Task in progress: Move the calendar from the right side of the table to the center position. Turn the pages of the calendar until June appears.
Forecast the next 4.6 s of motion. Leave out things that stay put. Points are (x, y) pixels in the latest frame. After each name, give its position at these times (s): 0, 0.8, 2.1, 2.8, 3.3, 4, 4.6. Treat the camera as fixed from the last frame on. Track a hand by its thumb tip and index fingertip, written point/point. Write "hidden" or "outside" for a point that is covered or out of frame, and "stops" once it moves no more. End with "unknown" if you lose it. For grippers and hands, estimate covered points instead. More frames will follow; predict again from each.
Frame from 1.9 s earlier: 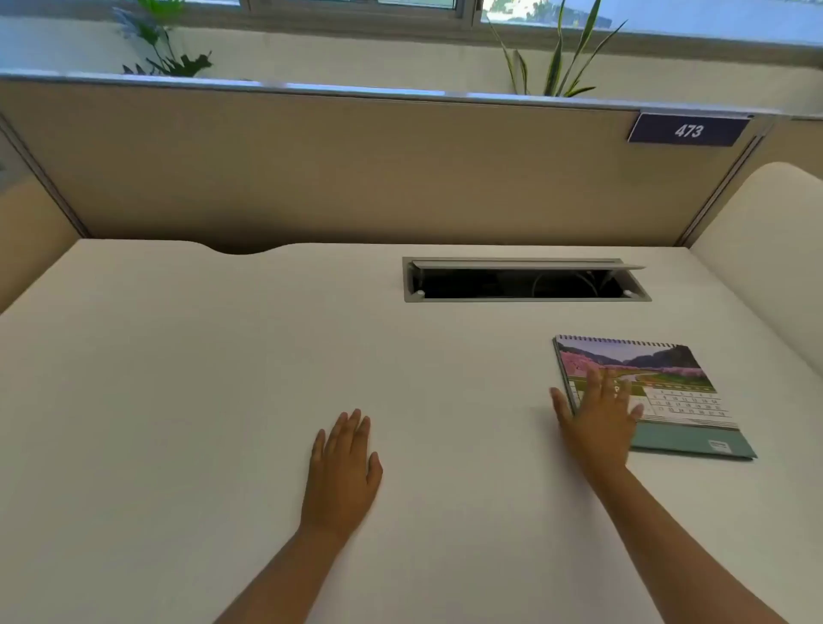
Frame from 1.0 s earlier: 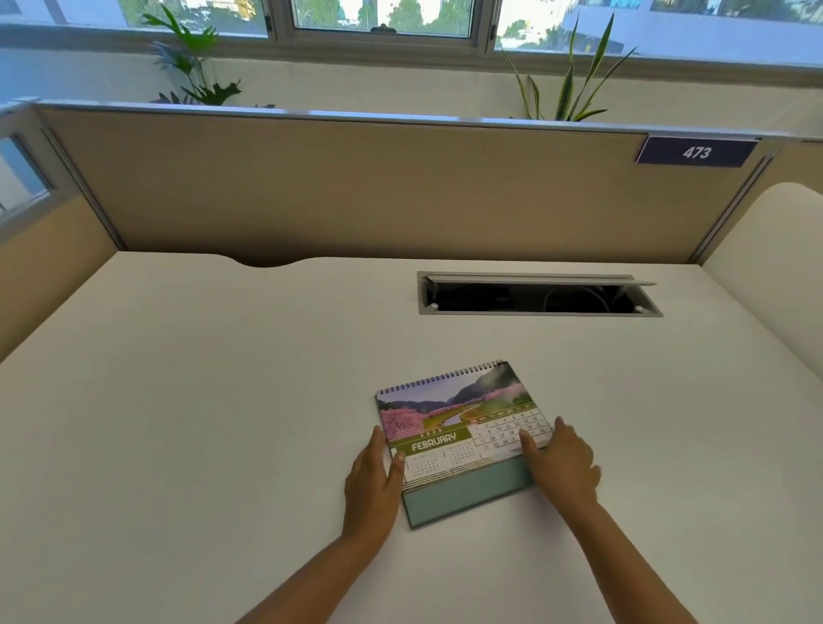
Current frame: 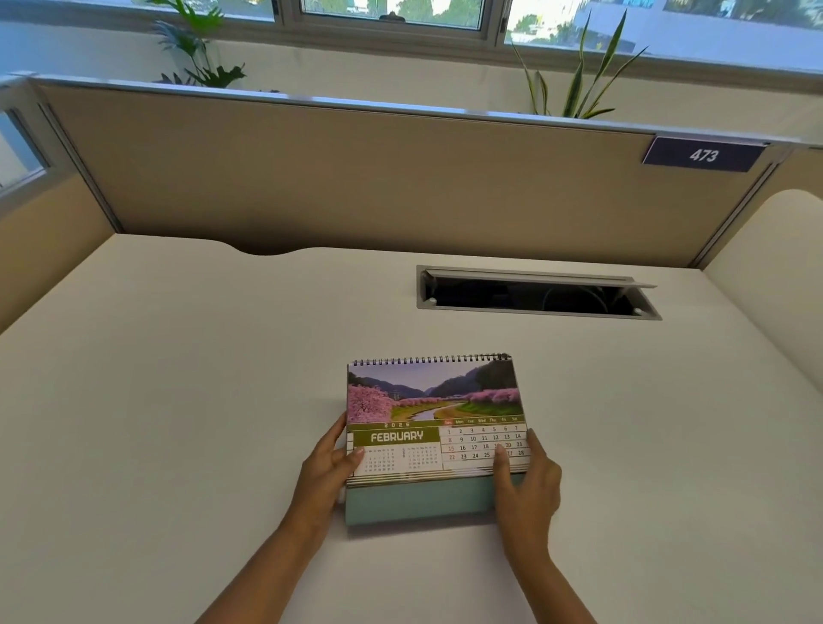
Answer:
spiral-bound desk calendar: (436, 440) (436, 452) (432, 450) (434, 454) (434, 458) (439, 468) (439, 467)
left hand: (365, 448)/(353, 412) (359, 444)/(350, 422) (356, 444)/(343, 426) (357, 441)/(346, 425) (355, 443)/(346, 426) stops
right hand: (499, 448)/(527, 432) (520, 410)/(509, 427) (496, 451)/(523, 425) (518, 433)/(522, 416) (541, 347)/(512, 358) (519, 435)/(516, 423) (528, 412)/(519, 429)

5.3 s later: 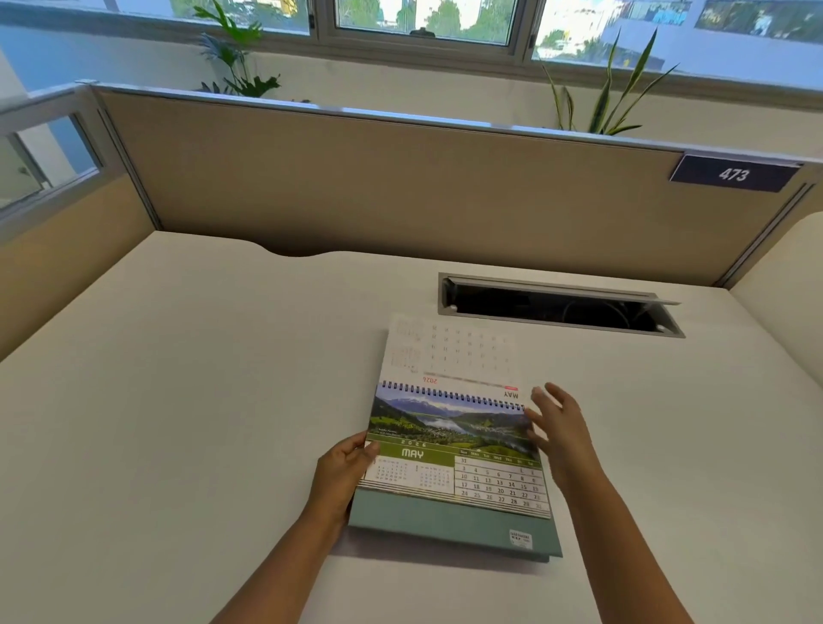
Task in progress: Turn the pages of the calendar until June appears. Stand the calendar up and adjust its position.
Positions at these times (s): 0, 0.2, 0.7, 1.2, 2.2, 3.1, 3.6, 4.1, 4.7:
spiral-bound desk calendar: (455, 468) (456, 467) (463, 470) (476, 469) (454, 455) (457, 440) (454, 419) (454, 410) (450, 378)
left hand: (379, 448)/(381, 435) (378, 455)/(384, 436) (383, 435)/(386, 442) (395, 445)/(395, 450) (370, 433)/(372, 439) (341, 399)/(383, 404) (341, 359)/(375, 391) (362, 340)/(376, 373) (360, 309)/(384, 339)
right hand: (535, 388)/(541, 383) (533, 424)/(548, 415) (526, 450)/(530, 447) (559, 420)/(550, 438) (532, 420)/(538, 399) (578, 385)/(582, 378) (574, 376)/(577, 375) (551, 348)/(552, 352) (554, 326)/(546, 332)

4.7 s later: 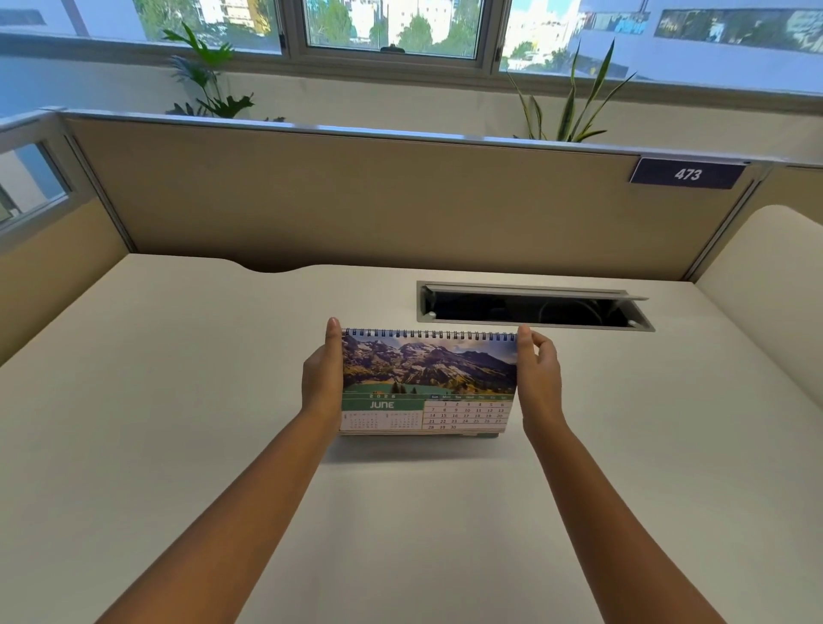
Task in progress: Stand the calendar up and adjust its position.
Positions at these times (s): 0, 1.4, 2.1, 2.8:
left hand: (333, 320)/(359, 349) (320, 389)/(352, 400) (343, 438)/(339, 419) (345, 470)/(343, 430)
right hand: (522, 326)/(516, 333) (518, 394)/(500, 394) (537, 421)/(528, 413) (526, 430)/(522, 419)

